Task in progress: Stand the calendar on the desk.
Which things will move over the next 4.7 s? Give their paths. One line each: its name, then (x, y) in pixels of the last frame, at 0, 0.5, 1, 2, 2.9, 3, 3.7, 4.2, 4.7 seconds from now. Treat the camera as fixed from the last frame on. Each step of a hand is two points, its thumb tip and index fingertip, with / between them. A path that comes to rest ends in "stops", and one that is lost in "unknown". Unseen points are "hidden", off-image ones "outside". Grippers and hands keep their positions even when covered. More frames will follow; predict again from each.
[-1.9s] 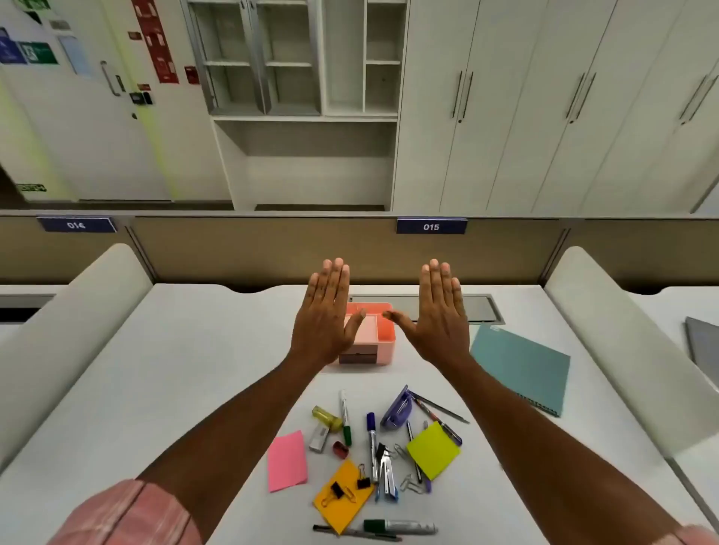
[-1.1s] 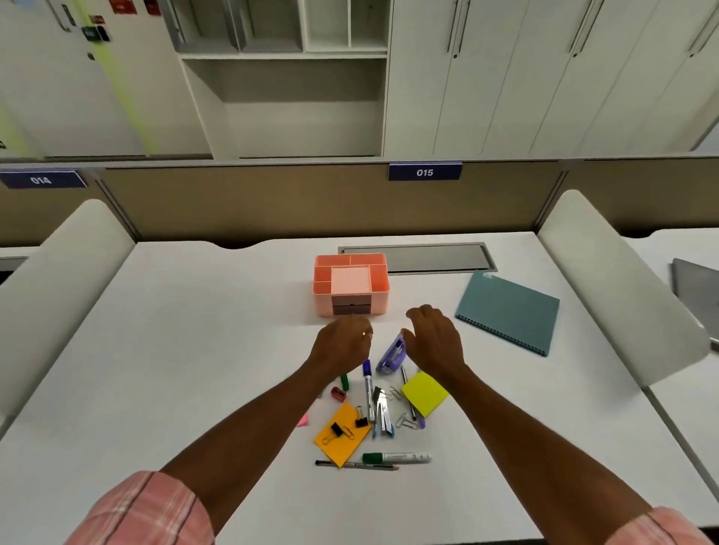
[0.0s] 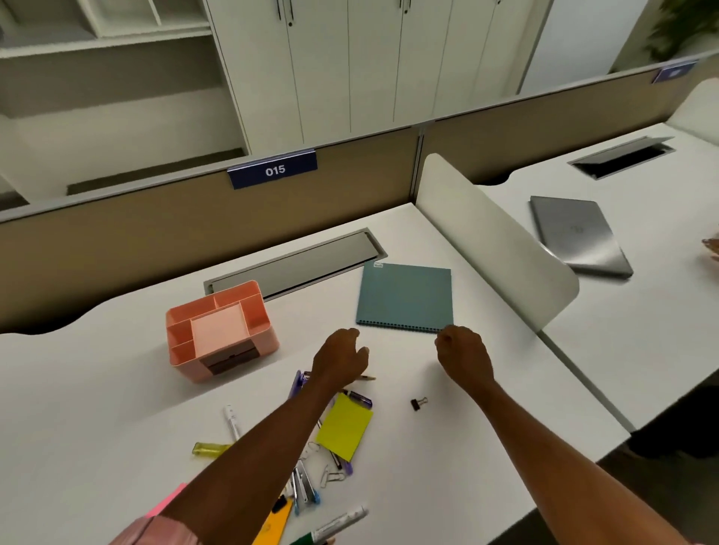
teal spiral desk calendar: (404, 297) (404, 297) (407, 292) (406, 270) (406, 256) (407, 256) (406, 270) stops
left hand: (365, 346)/(356, 329) (365, 324)/(357, 321) (360, 318)/(361, 326) (357, 257)/(356, 256) (364, 262)/(365, 238) (366, 266)/(362, 239) (365, 299)/(359, 255) (364, 301)/(356, 256) (363, 287)/(356, 254)
right hand: (446, 340)/(443, 347) (444, 333)/(447, 339) (455, 324)/(452, 323) (463, 266)/(459, 265) (445, 263)/(451, 246) (442, 266)/(450, 248) (424, 312)/(444, 279) (424, 310)/(438, 282) (424, 306)/(438, 279)

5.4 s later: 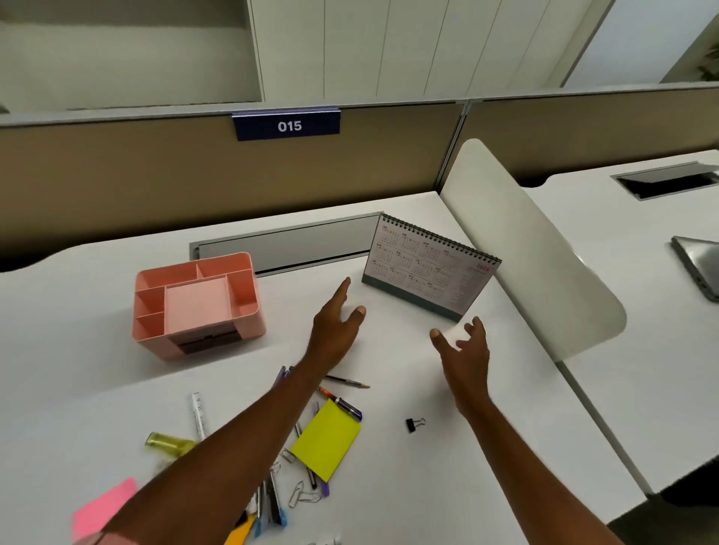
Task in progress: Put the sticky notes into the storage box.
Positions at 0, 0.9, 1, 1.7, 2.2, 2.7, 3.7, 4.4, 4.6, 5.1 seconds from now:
yellow sticky notes: (326, 439) (328, 431) (329, 432) (300, 393) (219, 297) (198, 249) (220, 269) (215, 273) stops
orange sticky notes: (239, 533) (239, 533) (239, 533) (239, 533) (239, 533) (239, 533) (239, 533) (239, 533) (239, 533) (221, 537)
left hand: (360, 309)/(345, 279) (310, 440)/(304, 408) (308, 439)/(304, 407) (275, 397)/(273, 384) (189, 286)/(184, 277) (168, 245)/(170, 238) (193, 265)/(194, 265) (194, 324)/(200, 309) (186, 413)/(195, 381) outside/(174, 534)
right hand: (433, 330)/(473, 318) (330, 468)/(334, 438) (328, 468)/(333, 438) (330, 376)/(325, 362) (244, 277)/(242, 271) (225, 236)/(221, 232) (234, 273)/(239, 260) (205, 330)/(207, 308) (205, 415)/(204, 379) outside/(213, 528)

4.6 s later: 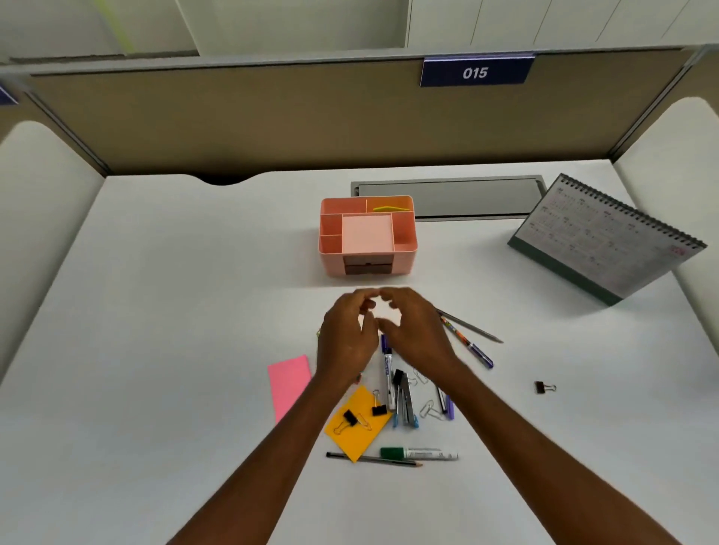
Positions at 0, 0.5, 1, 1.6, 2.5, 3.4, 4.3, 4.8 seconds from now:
orange sticky notes: (358, 423) (357, 422) (361, 420) (360, 412) (356, 388) (379, 350) (394, 192) (393, 195)
black pencil: (373, 460) (373, 460) (373, 460) (373, 460) (377, 460) (386, 438) stops
left hand: (367, 315)/(375, 293) (359, 440)/(337, 402) (360, 437)/(350, 407) (343, 406)/(345, 393) (338, 390)/(339, 379) (356, 351)/(357, 343) (378, 176)/(380, 170) (379, 174)/(380, 173)
right hand: (378, 321)/(379, 293) (378, 453)/(365, 407) (376, 452)/(364, 387) (375, 449)/(370, 396) (398, 459)/(389, 456) (405, 335)/(412, 310) (419, 179)/(410, 175) (416, 177)/(407, 176)

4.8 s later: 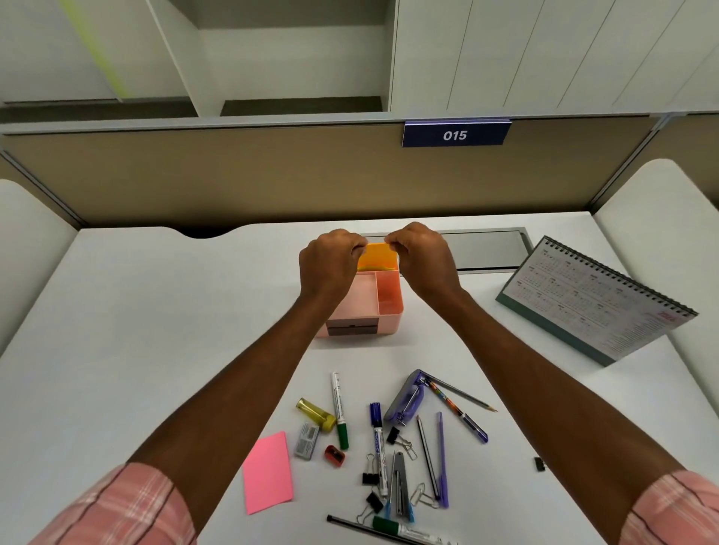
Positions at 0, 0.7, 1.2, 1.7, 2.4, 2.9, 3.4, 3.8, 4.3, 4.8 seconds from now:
pink sticky notes: (267, 472) (267, 472) (267, 472) (267, 472) (272, 466) (284, 465) (338, 400) (371, 298) (379, 243) (374, 261)
left hand: (361, 240)/(363, 237) (359, 262)/(359, 257) (357, 262)/(355, 254) (326, 389)/(329, 377) (294, 490)/(259, 469) (305, 498)/(290, 477) (301, 387)/(300, 368) (353, 293)/(352, 283) (360, 232)/(364, 227) (361, 256)/(362, 249)
right hand: (400, 242)/(391, 240) (392, 267)/(388, 266) (383, 263)/(384, 254) (360, 356)/(351, 349) (301, 489)/(300, 503) (293, 454)/(291, 443) (345, 385)/(338, 374) (392, 287)/(389, 274) (401, 232)/(397, 230) (400, 260)/(389, 261)

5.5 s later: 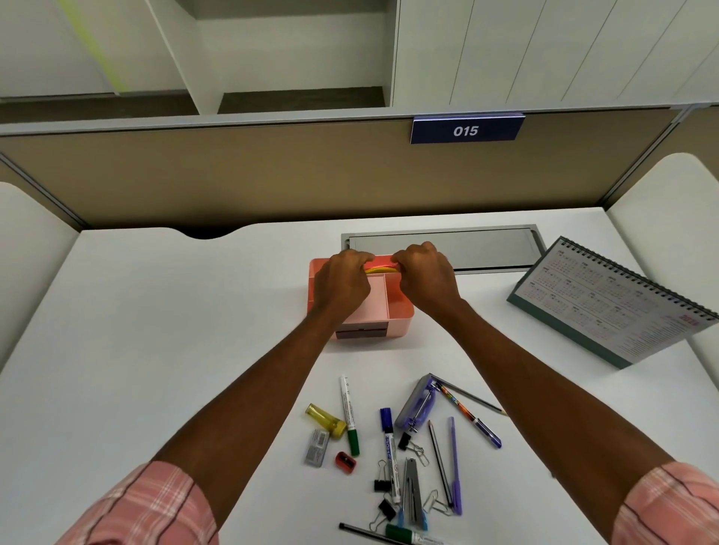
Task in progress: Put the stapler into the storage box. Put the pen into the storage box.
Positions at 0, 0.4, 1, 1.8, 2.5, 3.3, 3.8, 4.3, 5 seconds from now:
purple stapler: (417, 405) (417, 405) (424, 404) (407, 369) (406, 297) (400, 305) (397, 311) stops
blue-capped marker: (391, 453) (391, 453) (391, 453) (391, 453) (391, 453) (391, 453) (391, 453) (391, 453) (372, 424)
left hand: (365, 267)/(369, 252) (344, 334)/(358, 320) (414, 406)/(409, 404) (389, 361)/(400, 362) (393, 310)/(393, 287) (391, 318)/(383, 301) (388, 325)/(385, 305) (395, 435)/(384, 428) (381, 423)/(361, 387)
right hand: (395, 265)/(396, 258) (417, 331)/(414, 314) (443, 416)/(437, 388) (432, 354)/(424, 346) (411, 290)/(416, 282) (395, 307)/(402, 289) (402, 313)/(418, 288) (412, 421)/(413, 402) (418, 454)/(411, 451)

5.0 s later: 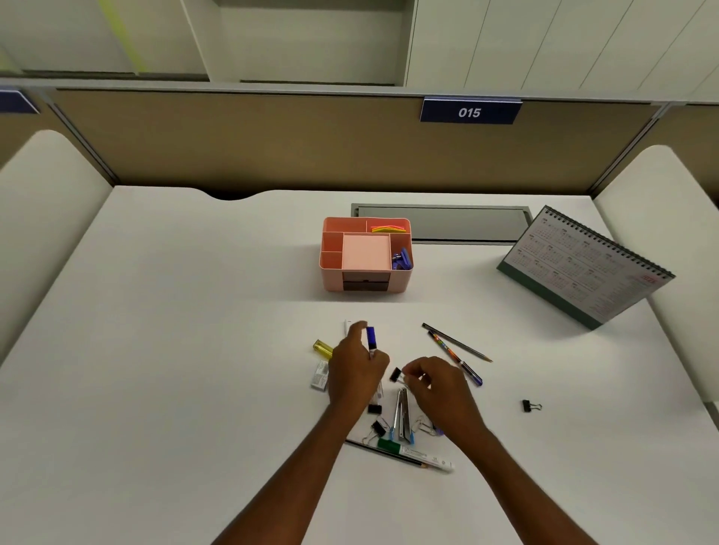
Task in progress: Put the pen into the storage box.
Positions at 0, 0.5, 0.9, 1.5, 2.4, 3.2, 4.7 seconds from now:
blue-capped marker: (372, 349) (342, 293) (324, 224) (324, 231) (339, 233) stops
thick green-capped marker: (415, 455) hidden hidden hidden (345, 220) (333, 237) (332, 235)
slim green-capped marker: (347, 328) (347, 328) (347, 328) (347, 328) (347, 328) (347, 328) (351, 347)
left hand: (380, 350)/(364, 322) (335, 283)/(324, 270) (314, 215)/(307, 202) (323, 225)/(321, 213) (324, 222)/(321, 209) (315, 246)/(306, 231) (359, 319)/(343, 312)
right hand: (410, 375)/(404, 373) (395, 498)/(383, 471) (386, 470)/(377, 456) (374, 427)/(365, 418) (360, 202)/(358, 193) (338, 218)/(336, 214) (365, 349)/(367, 337)

